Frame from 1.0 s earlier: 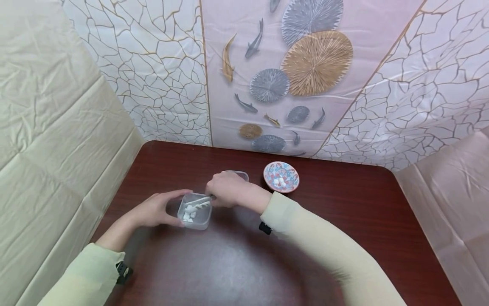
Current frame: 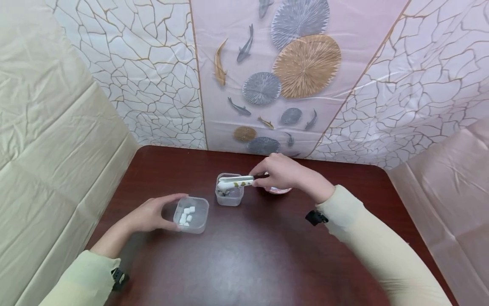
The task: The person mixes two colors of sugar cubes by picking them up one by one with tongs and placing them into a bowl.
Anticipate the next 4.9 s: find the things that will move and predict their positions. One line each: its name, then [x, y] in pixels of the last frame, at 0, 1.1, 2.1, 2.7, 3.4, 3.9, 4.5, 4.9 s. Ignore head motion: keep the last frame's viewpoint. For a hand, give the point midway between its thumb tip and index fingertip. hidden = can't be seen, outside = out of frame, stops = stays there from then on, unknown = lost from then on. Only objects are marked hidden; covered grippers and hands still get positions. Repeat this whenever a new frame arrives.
small white patterned tongs: [241, 181] [287, 180] [252, 187] [216, 196] [203, 207] [200, 209] [198, 210] [201, 208]
white sugar cube: [221, 183] [270, 181] hidden hidden hidden hidden hidden hidden
right hand: [257, 183] [300, 182] [268, 189] [233, 196] [221, 205] [215, 204] [211, 204] [218, 205]

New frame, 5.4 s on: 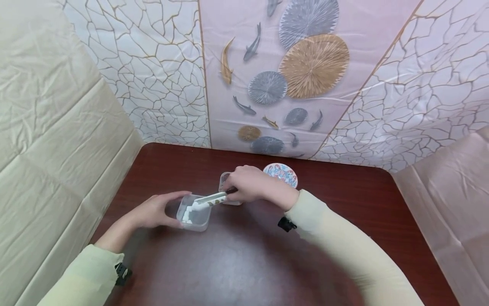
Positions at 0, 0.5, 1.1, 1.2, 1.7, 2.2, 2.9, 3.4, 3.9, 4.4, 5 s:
small white patterned tongs: [215, 199] [234, 190] [273, 179] [279, 178] [288, 175] [287, 174] [250, 183] [219, 194] [209, 200] [201, 205] [203, 207]
white sugar cube: [195, 207] [212, 195] [251, 179] [257, 177] [271, 175] [271, 176] hidden hidden hidden hidden hidden
right hand: [233, 198] [251, 190] [288, 180] [293, 178] [302, 177] [299, 175] [265, 184] [236, 194] [226, 200] [217, 201] [219, 204]

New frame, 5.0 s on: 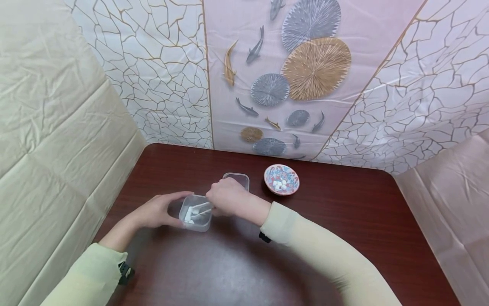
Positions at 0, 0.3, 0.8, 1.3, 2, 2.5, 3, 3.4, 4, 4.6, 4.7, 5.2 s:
small white patterned tongs: [205, 207] [205, 206] [204, 208] [208, 201] [230, 191] [261, 179] [289, 173] [289, 173] [289, 173] [261, 180] [253, 183] [222, 195]
white sugar cube: [197, 208] [197, 208] [196, 212] [194, 208] [210, 194] [241, 179] [272, 173] [273, 174] [274, 175] hidden hidden hidden
right hand: [221, 205] [220, 204] [217, 202] [227, 201] [249, 190] [279, 180] [301, 174] [301, 174] [300, 175] [277, 182] [270, 185] [241, 195]

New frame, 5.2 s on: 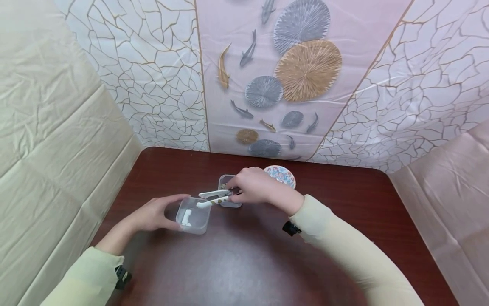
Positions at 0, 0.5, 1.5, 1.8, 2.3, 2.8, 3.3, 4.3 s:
small white patterned tongs: [219, 196] [204, 205] [198, 210] [201, 210] [199, 209] [205, 203] [214, 196] [273, 178]
white sugar cube: [188, 212] [188, 212] [188, 212] [191, 214] [191, 214] [193, 209] [196, 202] [253, 178]
right hand: [237, 196] [222, 203] [212, 203] [214, 203] [213, 202] [222, 202] [232, 196] [286, 177]

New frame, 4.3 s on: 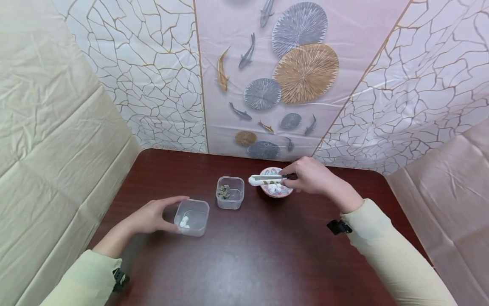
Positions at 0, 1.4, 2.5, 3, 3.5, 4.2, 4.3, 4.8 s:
small white patterned tongs: [271, 179] [287, 176] [221, 198] [205, 205] [199, 209] [195, 212] [197, 212] [205, 203]
white sugar cube: [251, 180] [271, 178] hidden hidden hidden hidden hidden hidden
right hand: [285, 179] [299, 177] [238, 198] [224, 205] [214, 206] [211, 204] [213, 205] [224, 201]

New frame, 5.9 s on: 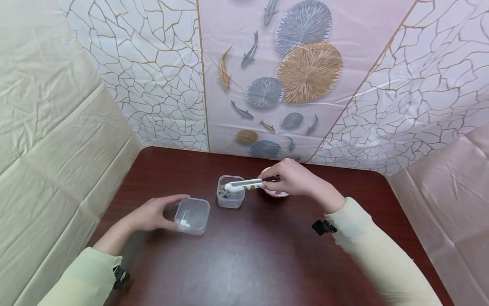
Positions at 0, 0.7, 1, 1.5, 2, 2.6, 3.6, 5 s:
small white patterned tongs: [248, 184] [288, 175] [291, 173] [287, 175] [284, 174] [268, 175] [211, 203] [197, 207]
white sugar cube: [227, 186] [269, 176] [274, 174] [271, 176] [268, 176] hidden hidden hidden
right hand: [266, 183] [301, 176] [304, 174] [299, 175] [296, 175] [281, 175] [227, 200] [214, 205]

